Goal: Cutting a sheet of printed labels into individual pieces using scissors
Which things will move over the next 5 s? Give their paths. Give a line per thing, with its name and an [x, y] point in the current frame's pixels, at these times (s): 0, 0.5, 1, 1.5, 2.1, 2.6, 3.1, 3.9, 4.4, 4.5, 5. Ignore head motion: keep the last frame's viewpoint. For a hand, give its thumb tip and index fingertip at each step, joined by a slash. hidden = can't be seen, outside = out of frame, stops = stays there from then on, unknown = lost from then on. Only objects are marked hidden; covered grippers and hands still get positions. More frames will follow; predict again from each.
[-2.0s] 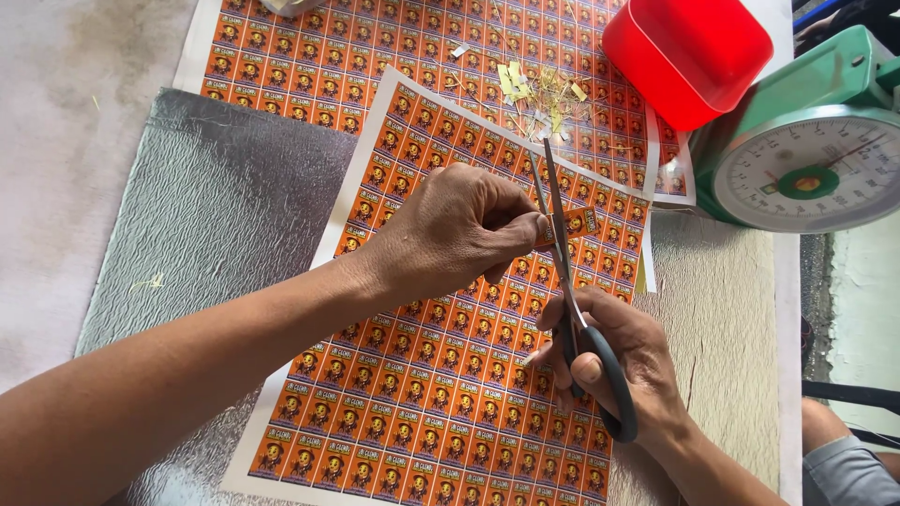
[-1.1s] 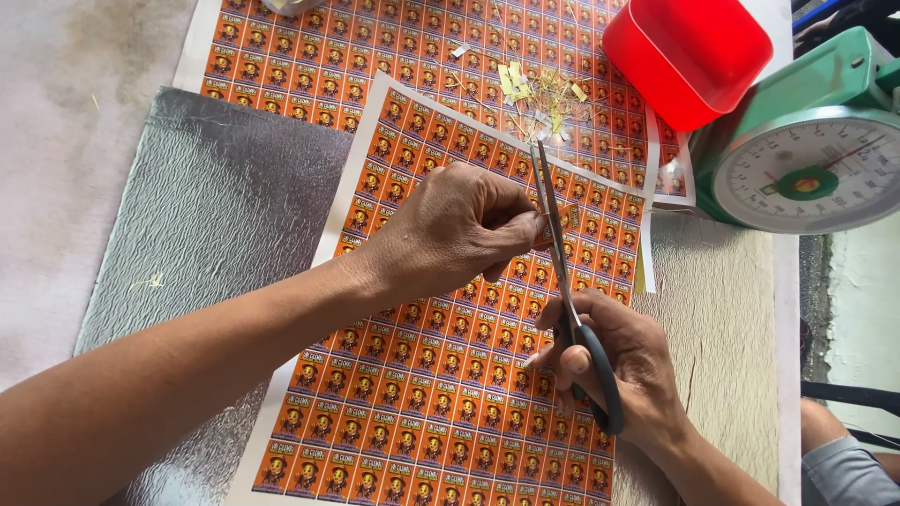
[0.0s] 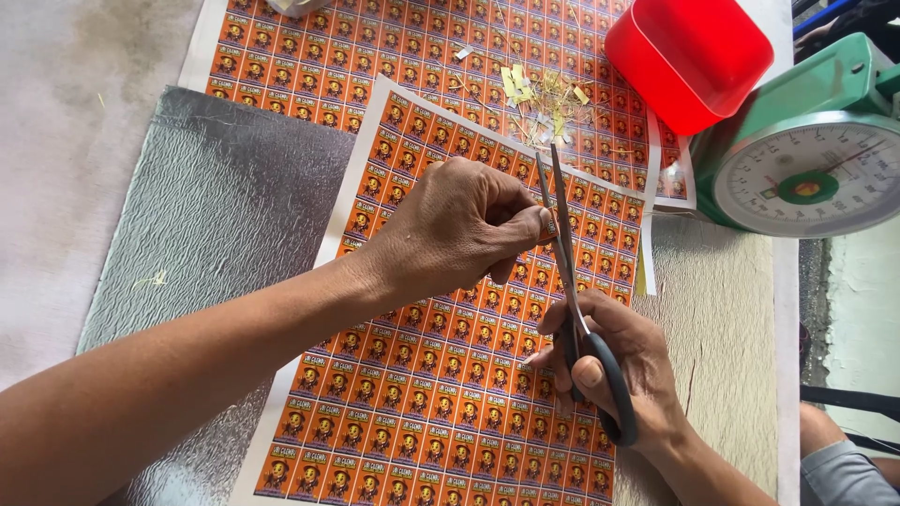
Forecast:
black-handled scissors: [574, 306] [572, 308] [570, 307] [568, 307] [568, 305] [591, 288] [589, 294] [579, 301] stops
strip of orange printed labels: [551, 229] [551, 232] [548, 232] [547, 231] [546, 231] [547, 196] [560, 189] [564, 217] stops
left hand: [554, 217]/[512, 268] [543, 223]/[506, 274] [544, 221]/[509, 270] [535, 227]/[503, 269] [547, 219]/[504, 274] [540, 217]/[541, 216] [536, 192]/[544, 227] [546, 215]/[507, 279] [539, 222]/[506, 279] stops
right hand: [582, 368]/[545, 328] [579, 365]/[549, 331] [566, 358]/[548, 336] [566, 359]/[548, 335] [557, 352]/[549, 331] [601, 343]/[558, 314] [600, 357]/[557, 321] [590, 358]/[550, 325] stops

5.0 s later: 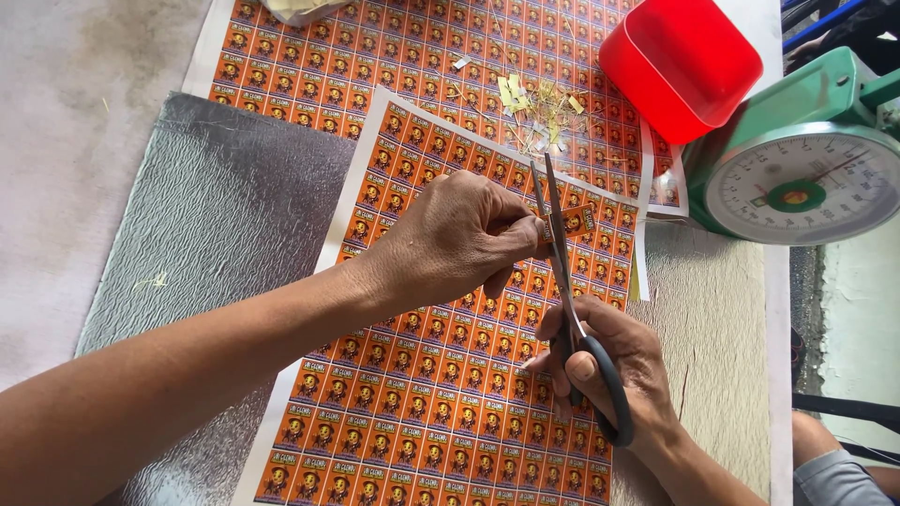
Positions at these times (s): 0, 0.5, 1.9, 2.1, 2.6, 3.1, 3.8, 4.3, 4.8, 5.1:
black-handled scissors: [568, 306] [566, 307] [568, 311] [566, 311] [565, 311] [562, 310] [560, 310] [582, 286] [582, 292] [592, 291]
strip of orange printed labels: [551, 228] [547, 228] [540, 226] [540, 227] [539, 231] [537, 231] [532, 233] [542, 237] [548, 206] [542, 212]
left hand: [533, 231]/[500, 286] [527, 226]/[496, 289] [545, 218]/[492, 272] [540, 220]/[490, 274] [535, 224]/[496, 282] [531, 224]/[494, 281] [537, 224]/[502, 279] [528, 244]/[550, 214] [529, 213]/[518, 238] [525, 221]/[503, 255]
right hand: [577, 361]/[544, 334] [572, 358]/[545, 335] [573, 364]/[543, 334] [572, 365]/[542, 334] [567, 362]/[542, 334] [562, 357]/[542, 336] [548, 355]/[543, 339] [567, 335]/[553, 313] [594, 348]/[549, 320] [599, 344]/[553, 318]

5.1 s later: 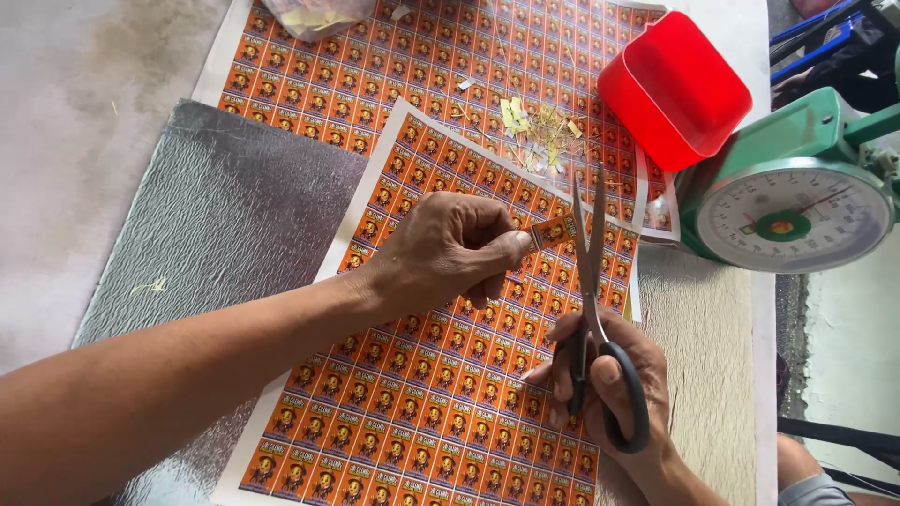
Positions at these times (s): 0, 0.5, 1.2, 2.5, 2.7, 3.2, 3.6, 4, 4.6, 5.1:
black-handled scissors: [591, 311] [577, 325] [561, 327] [559, 327] [560, 327] [558, 327] [557, 327] [562, 326] [554, 325] [553, 326]
strip of orange printed labels: [546, 233] [529, 215] [544, 250] [540, 253] [541, 253] [536, 252] [534, 252] [529, 244] [524, 248] [524, 250]
left hand: [529, 241]/[506, 273] [508, 220]/[491, 252] [533, 253]/[521, 284] [533, 254]/[528, 283] [533, 255]/[525, 285] [533, 251]/[521, 285] [532, 250]/[522, 284] [526, 240]/[509, 266] [525, 244]/[497, 283] [533, 245]/[503, 286]
right hand: [598, 362]/[551, 336] [587, 381]/[546, 347] [569, 384]/[536, 353] [569, 380]/[535, 352] [567, 379]/[535, 351] [564, 380]/[535, 355] [558, 378]/[537, 354] [556, 373]/[537, 353] stops

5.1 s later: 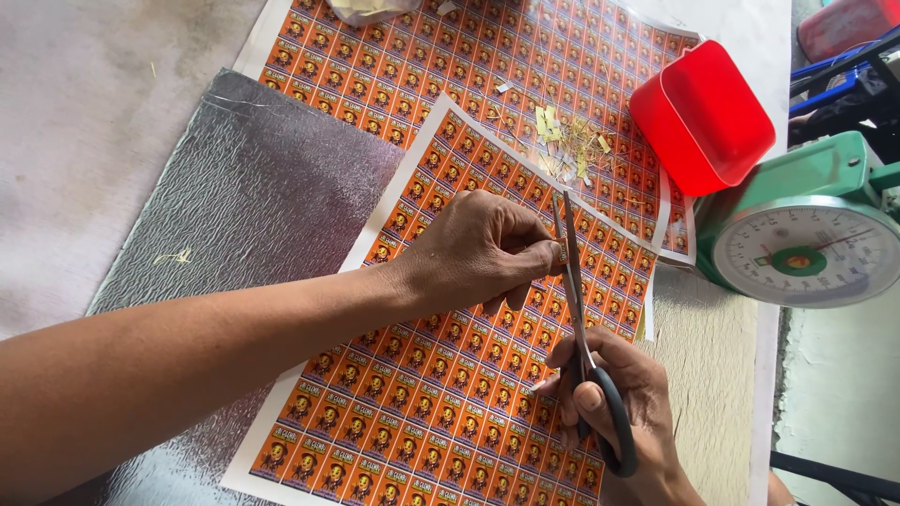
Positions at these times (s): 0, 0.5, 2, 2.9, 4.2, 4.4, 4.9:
strip of orange printed labels: [562, 257] [562, 258] [561, 259] [557, 258] [563, 247] [550, 248] [390, 327]
left hand: [572, 254]/[538, 291] [567, 254]/[541, 289] [567, 252]/[533, 292] [562, 254]/[541, 288] [561, 245]/[541, 268] [546, 243]/[556, 264] [568, 246]/[534, 262]
right hand: [580, 381]/[554, 363] [584, 383]/[553, 362] [584, 385]/[553, 363] [577, 384]/[552, 363] [601, 384]/[560, 358] stops

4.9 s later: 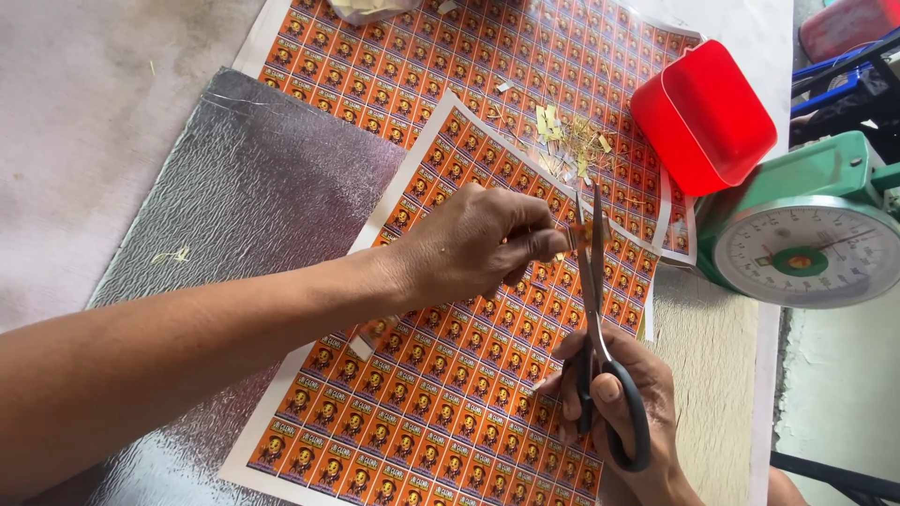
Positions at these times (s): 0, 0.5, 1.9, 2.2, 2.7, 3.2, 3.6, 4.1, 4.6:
black-handled scissors: [593, 327] [579, 333] stops
strip of orange printed labels: [387, 325] [379, 318] [413, 332] [415, 333] [416, 333] [417, 333] [424, 327] [408, 326] [413, 327]
left hand: [565, 243]/[531, 259] [558, 253]/[527, 290] [560, 253]/[547, 300] [562, 252]/[546, 299] [559, 253]/[546, 298] [557, 253]/[545, 299] [549, 244]/[542, 271] [559, 250]/[540, 281] [562, 245]/[546, 279]
right hand: [600, 378]/[560, 352] [589, 382]/[551, 356] [580, 378]/[549, 359] [577, 376]/[551, 361] [577, 379]/[549, 361] [568, 377]/[550, 361] [586, 381]/[552, 356] stops

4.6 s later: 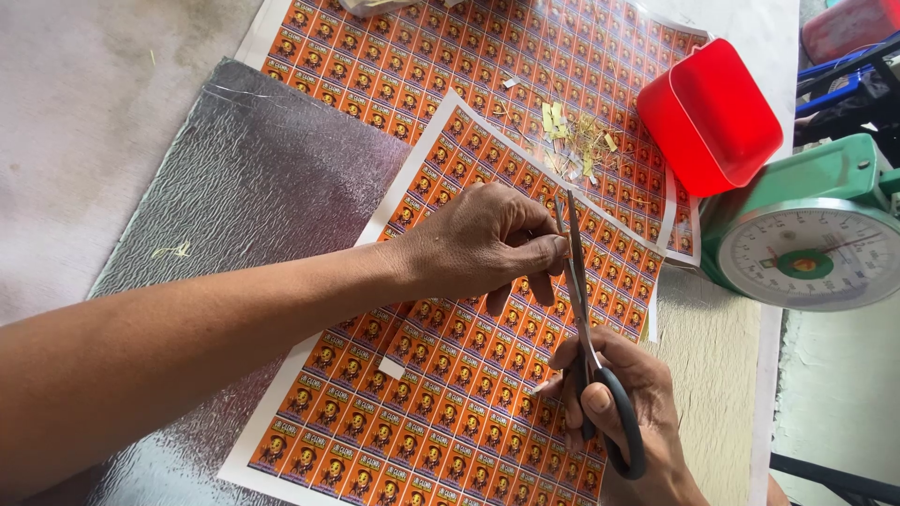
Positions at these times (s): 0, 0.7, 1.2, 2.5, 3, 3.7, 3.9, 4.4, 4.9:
strip of orange printed labels: [418, 327] [419, 329] [419, 329] [463, 313] [413, 303] stops
left hand: [570, 247]/[553, 280] [566, 253]/[555, 284] [564, 255]/[553, 283] [556, 224]/[557, 223] [557, 239]/[554, 264] [571, 245]/[552, 281] [562, 238]/[541, 276] [566, 245]/[556, 281] [563, 245]/[554, 284]

